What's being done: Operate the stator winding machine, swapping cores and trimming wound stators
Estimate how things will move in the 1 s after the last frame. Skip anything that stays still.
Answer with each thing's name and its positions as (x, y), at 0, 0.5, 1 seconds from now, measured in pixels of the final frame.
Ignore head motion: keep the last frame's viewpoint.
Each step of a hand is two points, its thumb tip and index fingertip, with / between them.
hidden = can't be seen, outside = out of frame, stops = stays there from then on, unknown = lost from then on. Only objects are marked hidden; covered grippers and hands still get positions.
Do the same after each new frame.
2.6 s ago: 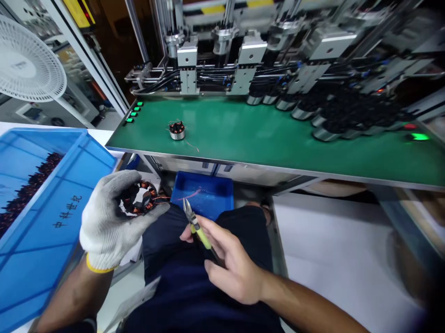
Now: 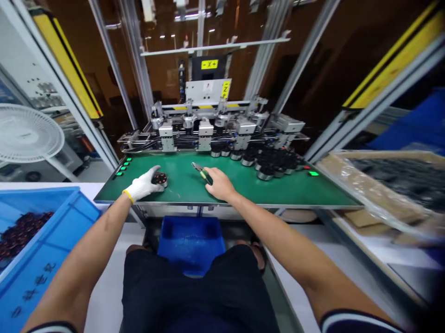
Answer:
yellow-green handled wire cutters: (203, 173) (215, 176) (194, 262)
copper-wound stator: (159, 179) (141, 216) (140, 238)
left hand: (165, 188)/(160, 167) (156, 214)/(142, 194) (155, 238)/(140, 217)
right hand: (209, 184)/(203, 170) (212, 190)/(209, 169) (199, 298)/(183, 248)

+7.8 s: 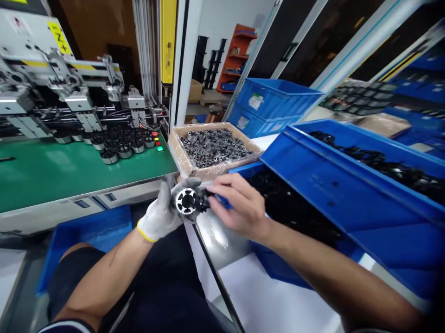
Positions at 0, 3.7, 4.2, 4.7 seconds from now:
steel stator core: (186, 201) hidden hidden (178, 191)
black plastic insulator cap: (202, 199) hidden (190, 209) (199, 202)
right hand: (213, 193)/(207, 191) (184, 213)/(177, 199) (183, 219)/(184, 198) (194, 217)/(200, 186)

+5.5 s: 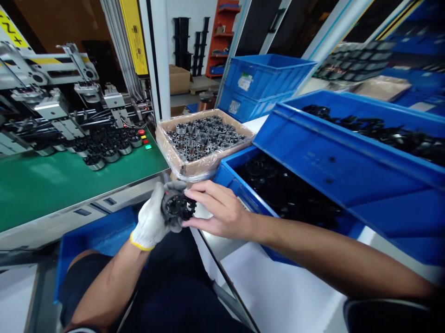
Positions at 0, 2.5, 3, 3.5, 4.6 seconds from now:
steel stator core: (171, 206) (220, 215) (213, 213) (163, 191) (175, 208)
black plastic insulator cap: hidden hidden hidden (380, 56) (191, 215)
left hand: (162, 180)/(182, 185) (219, 224)/(222, 205) (218, 227)/(217, 203) (154, 187)/(167, 178) (184, 231)/(183, 190)
right hand: (183, 221)/(185, 195) (303, 103)/(306, 98) unknown

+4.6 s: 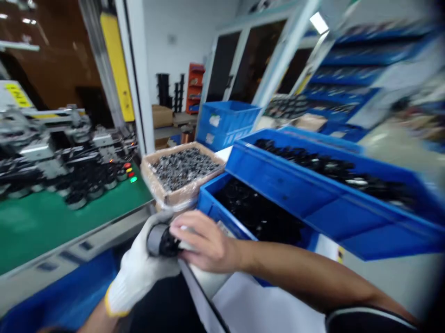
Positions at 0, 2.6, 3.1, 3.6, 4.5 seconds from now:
steel stator core: (158, 240) (166, 231) (169, 222) (172, 212) (172, 233)
black plastic insulator cap: (170, 242) (179, 228) hidden hidden hidden
left hand: (167, 263)/(165, 219) (171, 227)/(168, 215) (210, 212)/(210, 203) (176, 220)/(162, 204) (184, 254)/(172, 209)
right hand: (175, 251)/(170, 233) (180, 229)/(174, 223) (186, 224)/(176, 217) (189, 225)/(178, 203) (181, 237)/(175, 220)

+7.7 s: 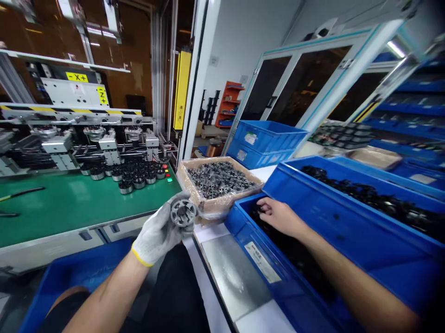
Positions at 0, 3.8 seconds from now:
steel stator core: (183, 212) (201, 222)
left hand: (169, 202)/(185, 195) (205, 229)/(206, 209)

